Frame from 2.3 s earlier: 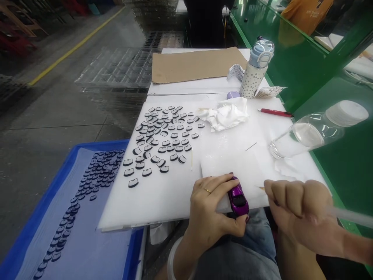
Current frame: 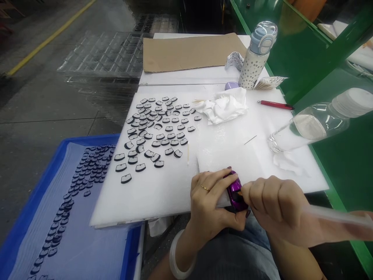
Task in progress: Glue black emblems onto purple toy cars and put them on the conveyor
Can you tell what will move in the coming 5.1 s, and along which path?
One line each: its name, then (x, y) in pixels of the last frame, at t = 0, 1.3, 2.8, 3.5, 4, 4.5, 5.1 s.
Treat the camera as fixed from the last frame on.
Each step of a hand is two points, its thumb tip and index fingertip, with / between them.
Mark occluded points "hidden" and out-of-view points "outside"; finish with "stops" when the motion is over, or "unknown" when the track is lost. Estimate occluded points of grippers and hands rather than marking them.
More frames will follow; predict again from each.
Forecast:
purple toy car: (236, 192) (238, 191) (237, 192) (235, 191) (234, 184) (237, 190) (237, 190)
glue syringe: (306, 211) (302, 176) (234, 152) stops
thin pick: (250, 140) (250, 140) (246, 199) (244, 156) stops
small white tissue: (288, 164) (288, 164) (288, 164) (288, 164) (310, 173) outside outside
left hand: (246, 203)/(238, 179) (246, 203)/(239, 178) (247, 202)/(238, 178) (233, 202)/(240, 179) (231, 195)/(233, 177) (236, 159)/(249, 163) (244, 134)/(252, 137)
right hand: (306, 218)/(295, 225) (321, 183)/(272, 203) (264, 202)/(264, 203) (298, 157)/(293, 159) (315, 155)/(309, 169) outside outside

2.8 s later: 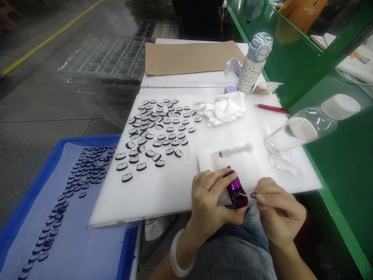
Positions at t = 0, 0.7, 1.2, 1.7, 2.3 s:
purple toy car: (236, 190) (234, 189) (232, 182) (235, 187) (235, 187)
thin pick: (245, 195) (242, 156) stops
small white tissue: (283, 164) (283, 164) (300, 169) outside outside
left hand: (246, 199)/(237, 176) (232, 200)/(239, 176) (230, 193)/(232, 175) (234, 158)/(247, 163) (242, 135)/(249, 138)
right hand: (261, 197)/(262, 196) (293, 157)/(288, 159) (309, 155)/(303, 168) outside/(371, 181) (368, 162)/(361, 171)

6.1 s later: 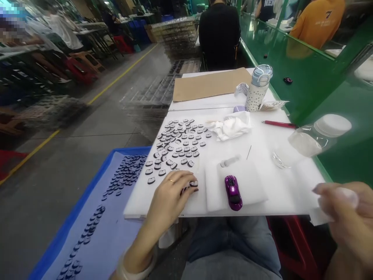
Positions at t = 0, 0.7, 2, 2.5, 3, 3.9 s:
small white tissue: (335, 202) (248, 197) (251, 198) (254, 201) (252, 199) (246, 198)
black emblem: hidden (221, 199) (234, 198) stops
left hand: (195, 185)/(197, 183) (217, 203)/(224, 192) (231, 201)/(234, 193) (228, 197)/(236, 188) (230, 197)/(236, 187) (230, 206)/(235, 184)
right hand: (328, 189)/(326, 196) (244, 198)/(237, 200) (245, 193)/(240, 194) (243, 196)/(242, 198) (238, 191)/(242, 199) (248, 204)/(243, 201)

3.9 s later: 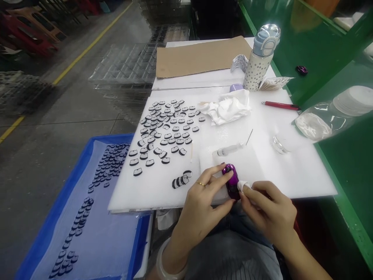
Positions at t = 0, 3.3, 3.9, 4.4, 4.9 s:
small white tissue: (244, 186) (297, 170) (297, 170) (289, 162) (289, 158)
clear bottle with white cap: (321, 121) (321, 121) (283, 107) stops
left hand: (228, 195)/(234, 172) (213, 182)/(215, 175) (218, 180)/(216, 175) (216, 181)/(216, 175) (215, 184)/(223, 175)
right hand: (248, 193)/(243, 190) (306, 155)/(323, 119) (268, 132)/(273, 113) (282, 157)/(289, 162) (320, 105)/(322, 102)

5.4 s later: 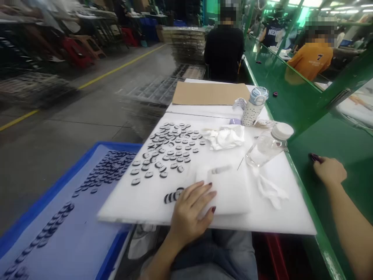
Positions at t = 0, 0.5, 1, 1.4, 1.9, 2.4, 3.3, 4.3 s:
purple toy car: (315, 158) (347, 203) (223, 216) (216, 199) (216, 202) (217, 204) (221, 208) (220, 208)
glue syringe: (220, 170) (220, 170) (220, 170) (220, 170) (220, 170) (220, 170) (274, 194) (265, 209)
left hand: (210, 204)/(216, 194) (216, 202)/(220, 191) (218, 212)/(218, 189) (215, 212)/(214, 193) (208, 219)/(207, 199) (205, 214)/(227, 197) (221, 221)/(224, 196) (222, 220)/(223, 195)
right hand: (313, 160)/(315, 160) (339, 185)/(348, 198) (241, 204)/(230, 196) (228, 199)/(227, 187) (240, 192)/(245, 186) (238, 199)/(246, 188) (244, 186)/(238, 187) (298, 209)/(260, 227)

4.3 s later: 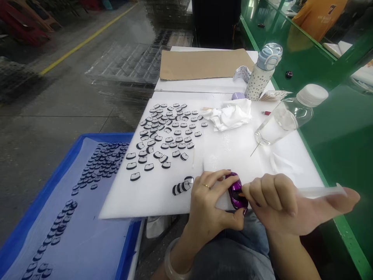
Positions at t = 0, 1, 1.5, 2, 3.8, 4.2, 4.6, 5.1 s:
glue syringe: (300, 193) (306, 240) (308, 248) (335, 177) (243, 156) stops
small white tissue: (284, 163) (284, 163) (284, 163) hidden (257, 251) (265, 225) (274, 216) (279, 199)
black emblem: (189, 181) (189, 181) (189, 181) (189, 181) (247, 225) (235, 209) (222, 205) (218, 202)
left hand: (240, 204)/(239, 179) (240, 204)/(238, 179) (243, 204)/(239, 180) (242, 204)/(240, 180) (245, 241)/(252, 234) (239, 226)/(243, 204) (217, 211)/(229, 194) (209, 205)/(224, 197)
right hand: (363, 194)/(293, 212) (305, 231)/(290, 249) (293, 236)/(288, 250) (304, 168)/(276, 189) (251, 222)/(249, 234) (251, 223)/(251, 230) (264, 209)/(261, 212) (286, 178)/(286, 191)

